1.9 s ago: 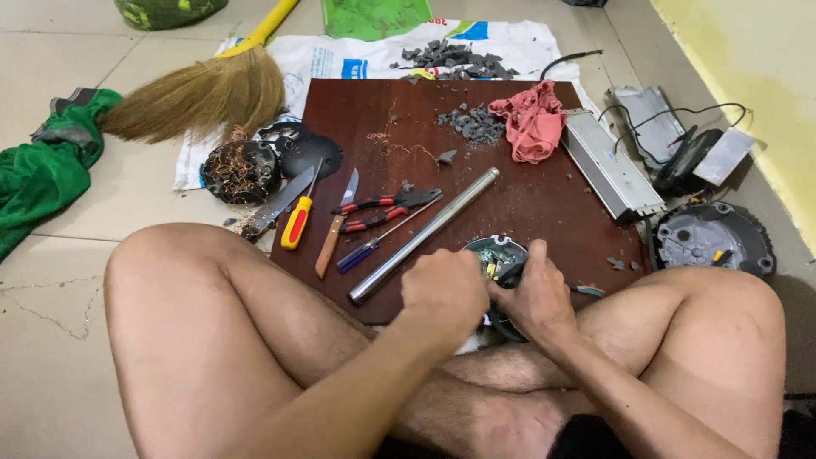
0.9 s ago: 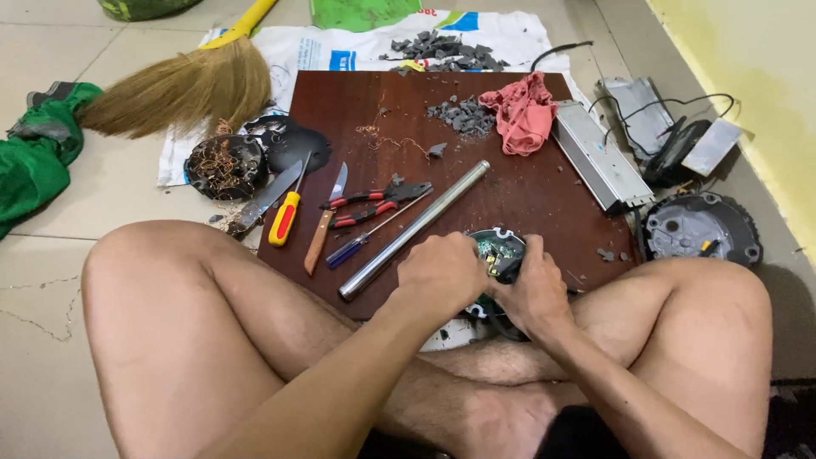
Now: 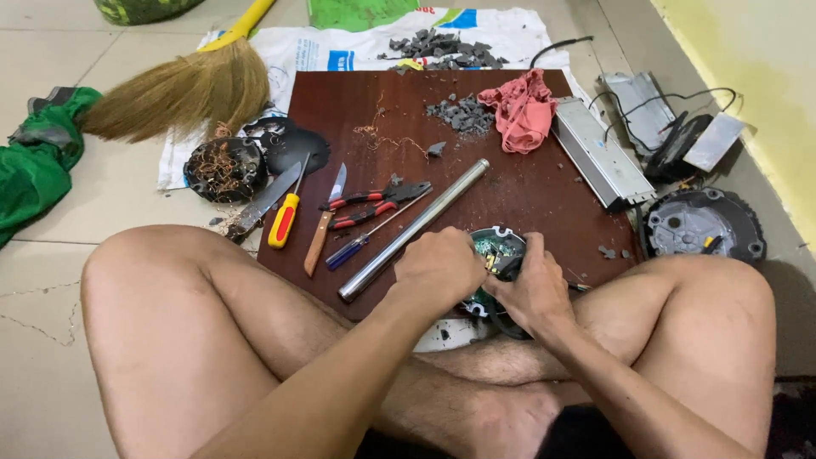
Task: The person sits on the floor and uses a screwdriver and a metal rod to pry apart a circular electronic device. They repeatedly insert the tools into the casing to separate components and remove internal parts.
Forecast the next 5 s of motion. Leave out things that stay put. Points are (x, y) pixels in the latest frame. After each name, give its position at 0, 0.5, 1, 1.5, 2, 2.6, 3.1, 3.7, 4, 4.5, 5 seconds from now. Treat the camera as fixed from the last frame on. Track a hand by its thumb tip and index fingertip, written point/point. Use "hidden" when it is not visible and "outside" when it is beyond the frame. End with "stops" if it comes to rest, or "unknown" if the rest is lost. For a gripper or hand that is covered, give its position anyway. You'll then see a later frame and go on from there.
round motor housing with green circuit board: (496, 261) (494, 262) (509, 238) (495, 260) (500, 252) (492, 265) (501, 261) (492, 273) (512, 268) (497, 262) (489, 266)
left hand: (473, 264)/(466, 267) (472, 266)/(468, 271) (496, 273)/(498, 269) (476, 267)/(472, 270) (478, 267)/(470, 260) (457, 283)/(459, 285) (477, 264)/(477, 271) (460, 258)/(459, 258) (485, 260)/(485, 260) (478, 277)/(479, 271) (487, 297)/(489, 267)
right hand: (491, 278)/(523, 243) (485, 279)/(522, 245) (502, 278)/(528, 243) (493, 272)/(522, 235) (489, 268)/(520, 237) (490, 280)/(517, 239) (493, 286)/(522, 237) (497, 287)/(515, 240) (489, 289)/(510, 240) (489, 281)/(516, 241) (498, 262)/(514, 265)

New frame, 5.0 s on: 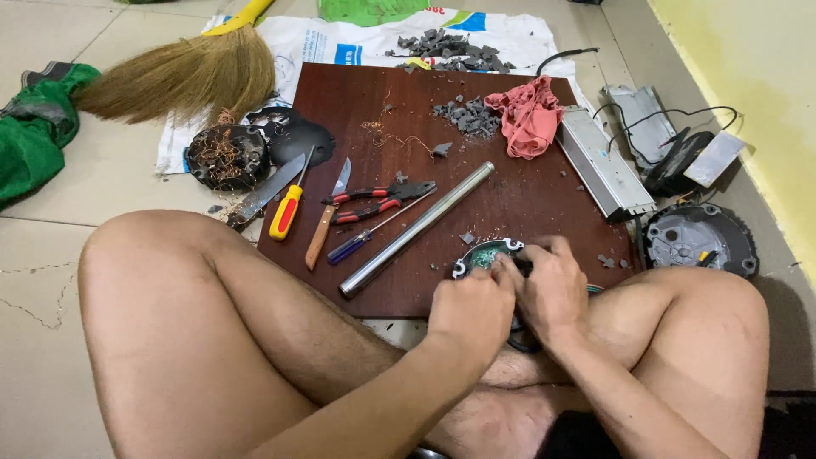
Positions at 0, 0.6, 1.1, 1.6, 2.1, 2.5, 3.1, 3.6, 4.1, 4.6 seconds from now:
round motor housing with green circuit board: (493, 265) (491, 266) (494, 266) (471, 262) (458, 265) (457, 264) (483, 280) (472, 290) (475, 284) (470, 278)
left hand: (491, 296)/(493, 266) (486, 300)/(483, 273) (469, 308)/(472, 303) (456, 303)/(451, 303) (438, 307)/(433, 307) (447, 308)/(442, 309) (460, 293)/(450, 289) (447, 279)/(442, 277) (445, 286)/(440, 283) (438, 295)/(443, 295)
right hand: (503, 261)/(518, 266) (510, 261)/(518, 262) (492, 266)/(501, 267) (480, 258)/(493, 261) (469, 264)/(477, 261) (458, 266)/(477, 271) (489, 260)/(497, 258) (473, 270)/(501, 240) (484, 265)/(488, 246) (480, 262)/(501, 250)

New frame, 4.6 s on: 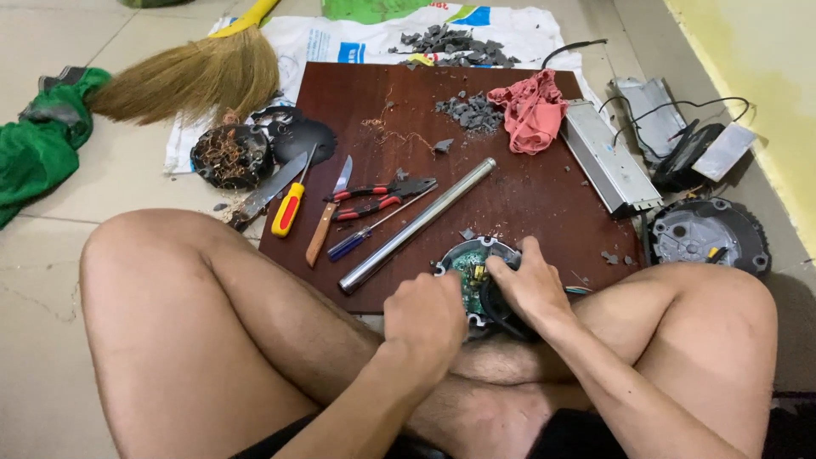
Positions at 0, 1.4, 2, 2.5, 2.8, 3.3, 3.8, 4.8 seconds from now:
round motor housing with green circuit board: (478, 280) (483, 283) (485, 279) (481, 263) (498, 259) (510, 252) (523, 246) (524, 246)
short orange and blue screwdriver: hidden hidden hidden hidden hidden (441, 264) (419, 259) (420, 262)
left hand: (446, 297)/(450, 297) (456, 295)/(454, 292) (461, 288)/(460, 290) (491, 298)/(495, 302) (486, 293)/(491, 300) (440, 276)/(434, 270) (409, 288)/(406, 262) (402, 282)/(400, 263)
right hand: (488, 264)/(510, 251) (495, 264)/(504, 254) (494, 266)/(500, 258) (503, 265)/(504, 253) (515, 258)/(529, 246) (526, 236)/(543, 220) (524, 238)/(556, 223) (536, 239)/(557, 227)

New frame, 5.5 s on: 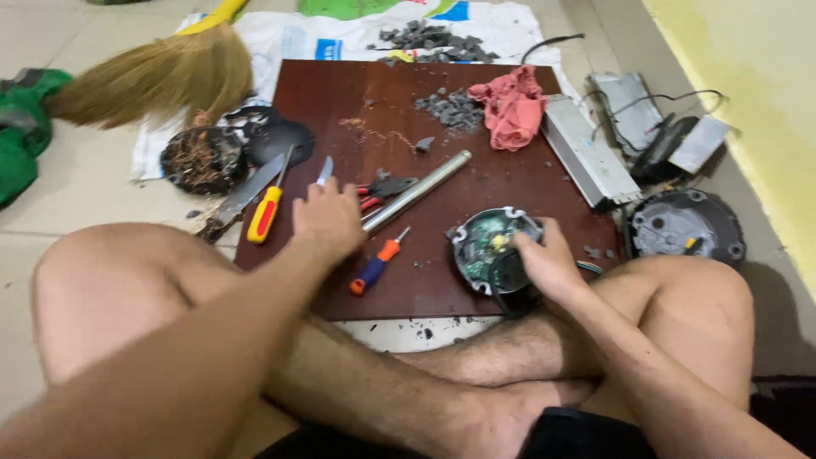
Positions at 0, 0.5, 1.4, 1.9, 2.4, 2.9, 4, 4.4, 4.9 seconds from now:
round motor housing with green circuit board: (495, 251) (488, 266) (486, 266) (488, 268) (486, 270) (485, 265) (483, 270) (489, 269) (491, 276)
red and black pliers: (380, 191) (378, 191) (361, 166) (447, 219) (458, 229) (420, 222) (427, 255) (440, 251) (444, 196)
left hand: (357, 230)/(345, 198) (350, 217)/(340, 206) (321, 187)/(323, 177) (421, 230)/(443, 187) (440, 235)/(451, 199) (437, 256)/(422, 224) (406, 256)/(396, 253) (416, 247)/(406, 234) (450, 247)/(461, 205)
right hand: (511, 237)/(528, 222) (493, 249)/(505, 236) (494, 247)/(506, 238) (495, 246)/(508, 239) (494, 249)/(507, 243) (505, 243)/(520, 250) (499, 251)/(513, 248) (499, 258)/(512, 241) (490, 259)/(501, 246)

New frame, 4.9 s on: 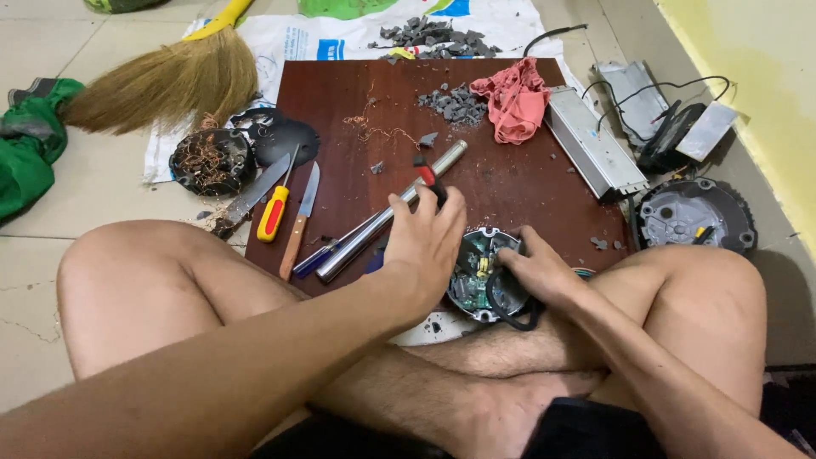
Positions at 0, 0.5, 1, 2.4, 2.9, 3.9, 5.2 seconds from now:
round motor housing with green circuit board: (488, 273) (491, 278) (486, 280) (506, 240) (521, 238) (510, 242) (519, 240)
red and black pliers: (436, 194) (437, 185) (409, 220) (423, 228) (418, 235) (411, 249) (411, 249)
left hand: (445, 245)/(455, 203) (459, 264)/(450, 237) (444, 276)/(433, 260) (415, 238)/(396, 234) (409, 255)/(391, 233) (530, 287)/(504, 270) (440, 289)/(433, 277)
right hand: (487, 256)/(499, 244) (499, 255)/(506, 250) (514, 247)/(503, 250) (507, 232)/(548, 227) (528, 236)/(545, 219) (534, 231)/(543, 229) (512, 252)/(543, 216)

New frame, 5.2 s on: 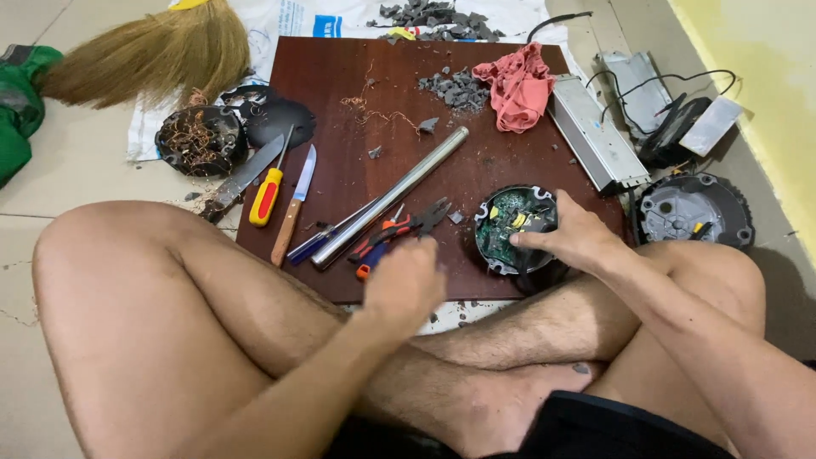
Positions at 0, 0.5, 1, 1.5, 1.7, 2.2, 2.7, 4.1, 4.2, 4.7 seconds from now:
round motor housing with green circuit board: (516, 229) (499, 237) (497, 236) (497, 240) (497, 242) (496, 241) (492, 244) (471, 255) (472, 255) (482, 266)
red and black pliers: (404, 231) (415, 232) (385, 187) (312, 169) (297, 189) stops
long screwdriver with blue handle: (323, 237) (323, 237) (323, 237) (323, 237) (323, 237) (316, 209) (378, 203) (463, 278) (462, 274) (414, 271)
yellow and red screwdriver: (267, 196) (267, 196) (267, 196) (249, 193) stops
small knife with wooden handle: (294, 204) (294, 204) (294, 204) (255, 234) (259, 232) (268, 224) (278, 216) stops
left hand: (436, 277)/(428, 264) (409, 267)/(394, 261) (381, 207)/(377, 221) (329, 195)/(311, 189) (280, 177)/(265, 164) (313, 227)/(300, 208) (367, 220)/(377, 218) (501, 362)/(459, 314) (499, 356)/(463, 309) (409, 281)/(424, 279)
right hand: (509, 241)/(541, 206) (504, 243)/(518, 199) (504, 243)/(521, 201) (504, 244)/(516, 204) (502, 247)/(514, 207) (498, 247)/(515, 206) (499, 250)/(508, 203) (494, 270)/(483, 225) (491, 271)/(487, 225) (485, 280)/(488, 212)

